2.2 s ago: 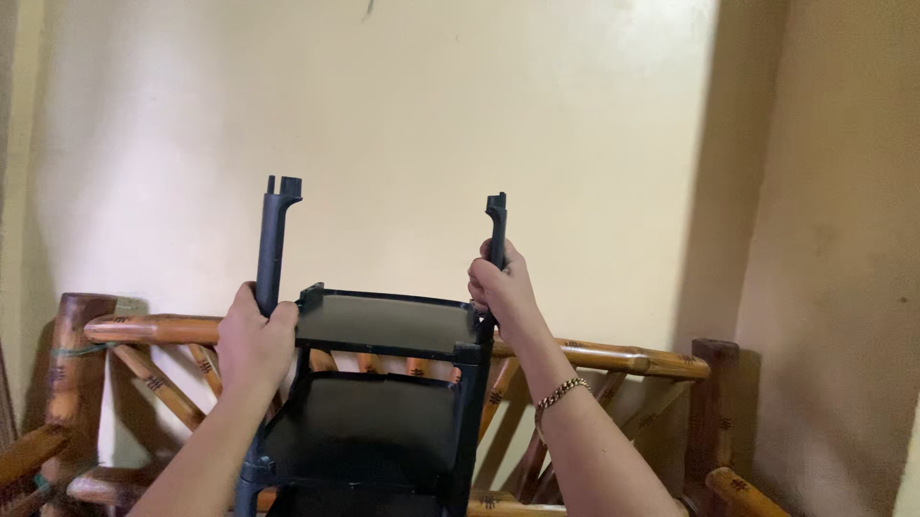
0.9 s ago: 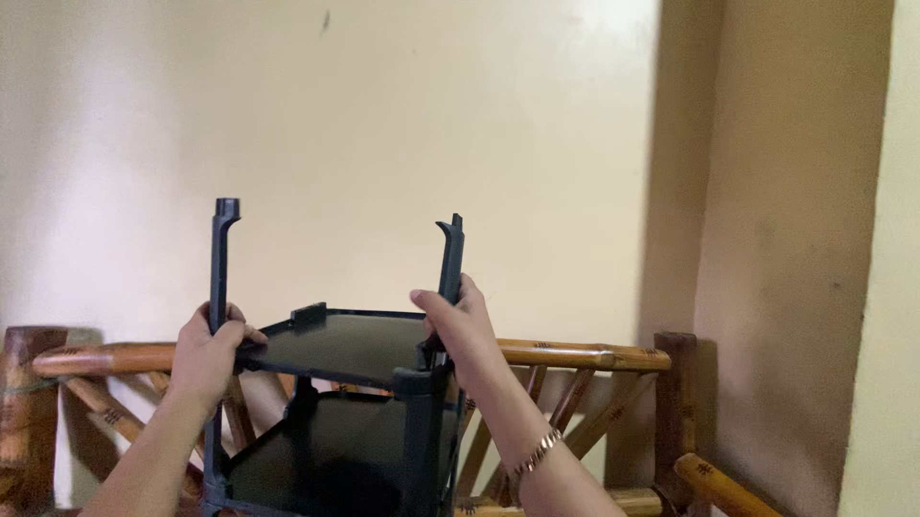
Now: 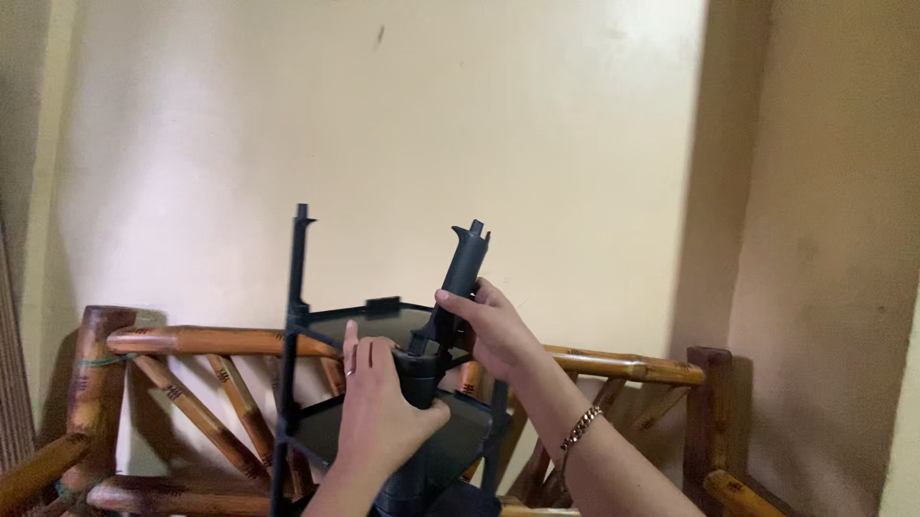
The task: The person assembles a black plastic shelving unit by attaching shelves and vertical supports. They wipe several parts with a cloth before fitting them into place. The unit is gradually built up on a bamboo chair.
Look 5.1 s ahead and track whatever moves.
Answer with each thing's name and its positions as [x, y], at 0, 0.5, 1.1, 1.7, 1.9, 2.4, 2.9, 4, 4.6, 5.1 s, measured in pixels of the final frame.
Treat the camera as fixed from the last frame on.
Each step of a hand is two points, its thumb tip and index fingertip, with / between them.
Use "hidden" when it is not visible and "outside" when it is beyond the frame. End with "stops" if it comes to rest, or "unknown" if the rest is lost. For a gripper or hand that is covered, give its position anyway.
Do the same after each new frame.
black plastic shelving unit: [395, 424] [418, 415] [414, 413] [410, 417] [412, 414] [409, 421] [418, 426] [427, 412] [427, 429] [430, 428]
black plastic support post: [456, 287] [419, 287] [557, 247] [590, 270] [590, 270] [558, 261] [546, 267] [476, 279] [442, 279] [444, 275]
left hand: [438, 403]/[392, 345] [404, 393]/[364, 335] [401, 385]/[362, 337] [396, 386]/[360, 341] [396, 386]/[362, 340] [416, 395]/[378, 344] [437, 417]/[399, 358] [427, 415]/[384, 356] [420, 410]/[377, 347] [418, 419]/[371, 347]
right hand: [440, 291]/[444, 287] [408, 279]/[413, 274] [534, 236]/[530, 248] [582, 237]/[577, 253] [582, 239]/[571, 256] [542, 255]/[537, 247] [518, 251]/[522, 253] [448, 268]/[466, 255] [431, 307]/[425, 310] [436, 305]/[426, 306]

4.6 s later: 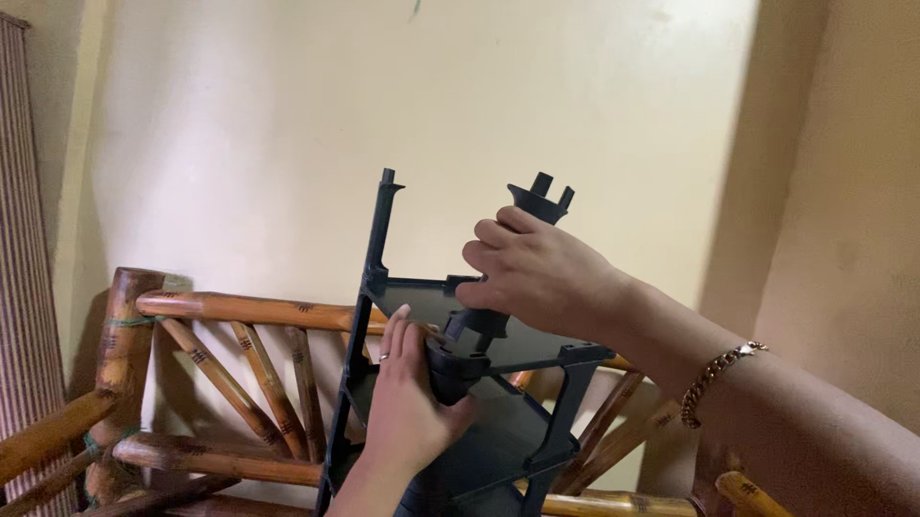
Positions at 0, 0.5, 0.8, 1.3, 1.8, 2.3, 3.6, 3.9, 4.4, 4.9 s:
black plastic shelving unit: [467, 416] [468, 416] [458, 409] [444, 419] [440, 400] [440, 402] [438, 453] stops
black plastic support post: [506, 266] [509, 262] [535, 272] [558, 302] [499, 274] [511, 285] [619, 428] [648, 476] outside hidden
left hand: [470, 398]/[429, 331] [468, 406]/[422, 331] [462, 394]/[411, 323] [457, 387]/[420, 332] [488, 406]/[437, 339] [496, 402]/[443, 332] [578, 490]/[574, 445] outside/[616, 495] outside outside
right hand: [493, 294]/[487, 297] [500, 292]/[489, 292] [523, 300]/[499, 302] [549, 326]/[517, 321] [486, 298]/[482, 302] [498, 311]/[495, 316] [658, 391]/[642, 375] [688, 450]/[681, 439] outside outside

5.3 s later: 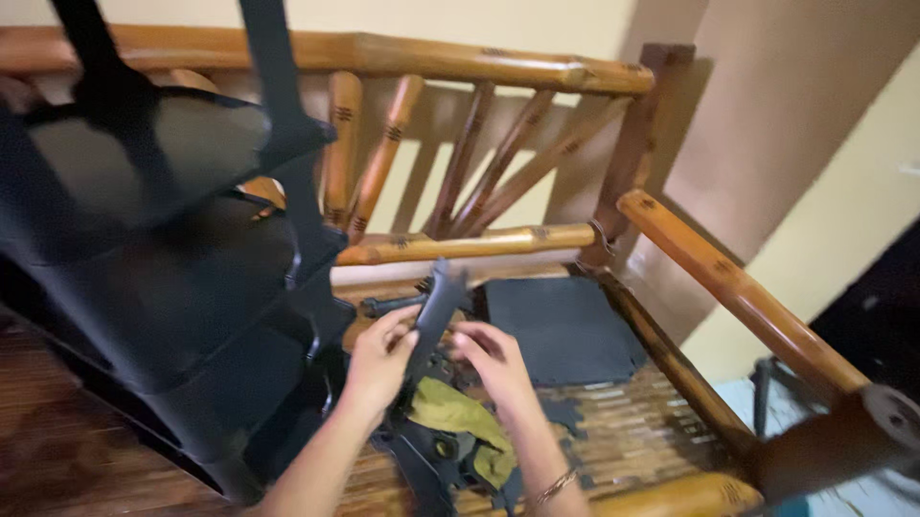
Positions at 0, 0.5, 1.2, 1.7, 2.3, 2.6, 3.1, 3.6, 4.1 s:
black plastic support post: [430, 323] [390, 312] [494, 334] [502, 333] [524, 344] [527, 347] [550, 372] [528, 368] [469, 347]
olive green and grey cloth: [460, 428] [454, 398] [538, 392] [558, 379] [539, 385] [543, 397] [546, 409] [540, 384] [479, 421]
left hand: [421, 335]/[424, 307] [394, 352]/[367, 307] [457, 360]/[475, 324] [490, 380]/[485, 327] [482, 376]/[506, 330] [490, 366]/[515, 331] [517, 389]/[530, 355] [507, 359]/[493, 372] [466, 273]/[473, 278]
right hand: [458, 343]/[454, 337] [470, 365]/[476, 365] [532, 327]/[537, 311] [631, 340]/[609, 326] [577, 334]/[556, 323] [583, 334]/[562, 327] [600, 347]/[574, 338] [573, 333]/[553, 330] [489, 348]/[466, 348]

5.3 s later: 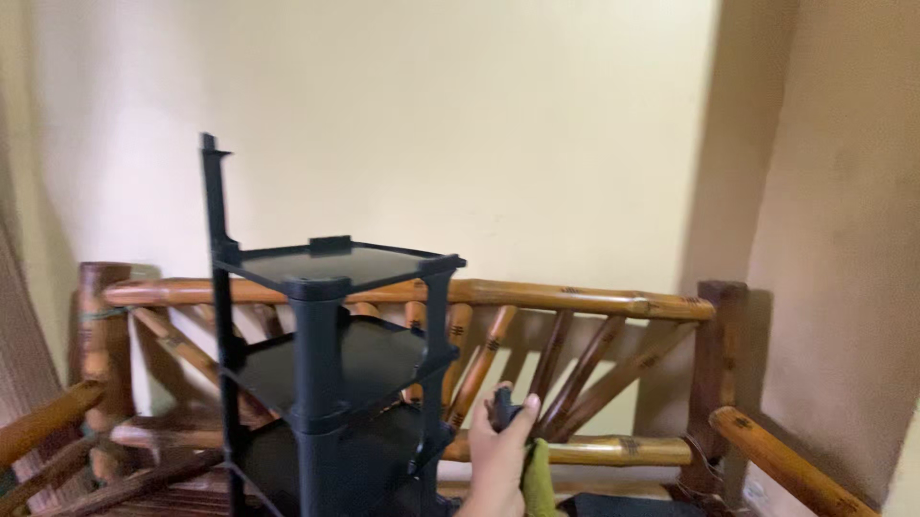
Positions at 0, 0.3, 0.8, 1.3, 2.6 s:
black plastic support post: [503, 416] [504, 394] [497, 385] [515, 385] [503, 383]
olive green and grey cloth: [538, 481] [582, 471] [540, 478] [555, 463] [500, 499]
left hand: [528, 398]/[511, 392] [497, 329]/[482, 328] [498, 330]/[472, 329] [491, 325]/[474, 327] [486, 324]/[510, 301]
right hand: [544, 498]/[543, 481] [561, 480]/[563, 456] [558, 457]/[549, 444] [561, 447]/[550, 434] [537, 492]/[510, 418]

